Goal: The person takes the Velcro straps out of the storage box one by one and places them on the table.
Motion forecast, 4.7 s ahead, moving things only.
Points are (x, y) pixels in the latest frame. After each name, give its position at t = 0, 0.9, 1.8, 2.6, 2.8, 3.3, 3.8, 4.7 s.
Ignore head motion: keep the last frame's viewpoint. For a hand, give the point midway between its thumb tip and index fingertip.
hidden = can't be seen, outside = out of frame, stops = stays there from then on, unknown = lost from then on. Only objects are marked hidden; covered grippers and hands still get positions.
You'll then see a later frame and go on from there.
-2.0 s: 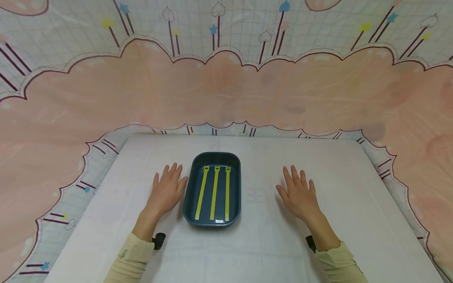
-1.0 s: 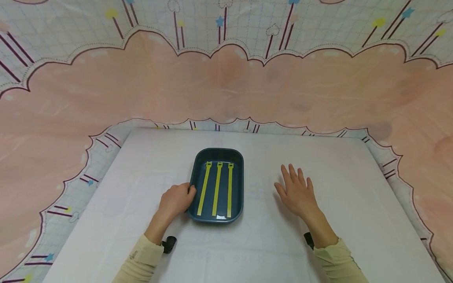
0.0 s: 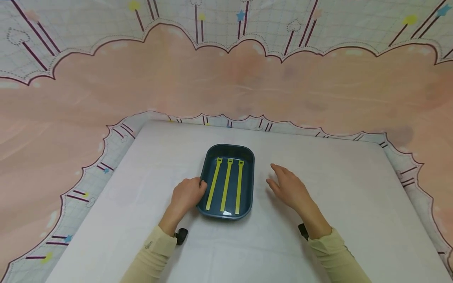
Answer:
right hand: (265, 173) (243, 170) (228, 174) (216, 173) (214, 174) (211, 174) (210, 174) (209, 178)

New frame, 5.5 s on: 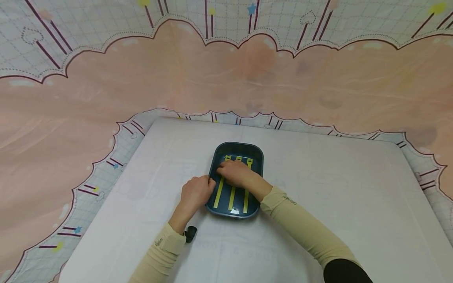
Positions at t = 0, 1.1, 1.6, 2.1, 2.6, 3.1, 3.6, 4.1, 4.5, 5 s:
yellow Velcro strap: (222, 181) (222, 181) (223, 182) (223, 180) (223, 180) (222, 181) (223, 178) (225, 175) (227, 172) (232, 168)
right hand: (217, 176) (216, 175) (215, 176) (214, 177) (213, 178) (212, 178) (215, 175) (217, 172) (220, 169) (226, 165)

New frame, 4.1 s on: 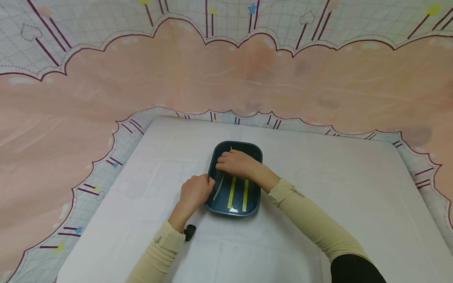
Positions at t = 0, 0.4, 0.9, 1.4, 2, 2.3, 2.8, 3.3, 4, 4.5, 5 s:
yellow Velcro strap: (224, 174) (226, 170) (231, 166) (238, 163) (245, 162) (249, 160) (256, 159) (263, 157) (273, 155) (277, 155) (280, 155)
right hand: (216, 170) (220, 168) (225, 164) (233, 163) (240, 161) (244, 160) (251, 158) (259, 158) (266, 156) (272, 156) (275, 156)

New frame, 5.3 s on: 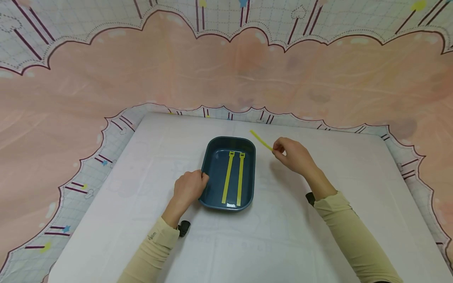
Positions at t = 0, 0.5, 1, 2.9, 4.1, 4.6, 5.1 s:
yellow Velcro strap: (274, 152) (274, 153) (275, 156) (269, 180) (271, 181) stops
right hand: (269, 151) (270, 153) (271, 156) (265, 177) (270, 180) (268, 172) (260, 163)

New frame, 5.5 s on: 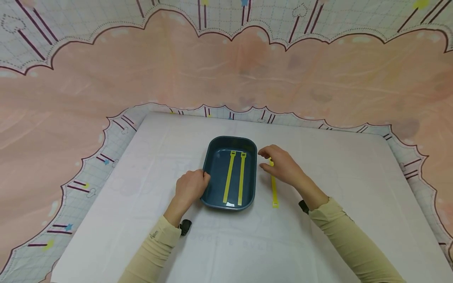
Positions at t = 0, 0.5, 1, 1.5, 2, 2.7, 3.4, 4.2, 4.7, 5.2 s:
right hand: (254, 160) (249, 160) (242, 162) (233, 165) (229, 168) (224, 173) (223, 175) (223, 174) (222, 173) (220, 176)

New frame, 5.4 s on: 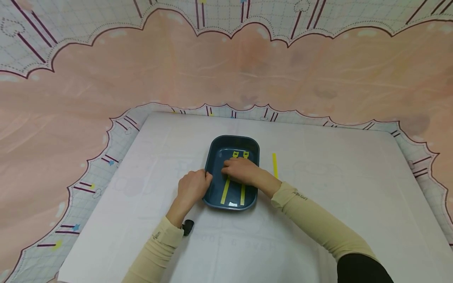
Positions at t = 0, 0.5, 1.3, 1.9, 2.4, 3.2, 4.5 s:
yellow Velcro strap: (229, 177) (229, 177) (226, 177) (228, 173) (231, 168) (240, 164) (259, 161)
right hand: (221, 177) (220, 178) (217, 177) (221, 173) (225, 168) (235, 163) (254, 162)

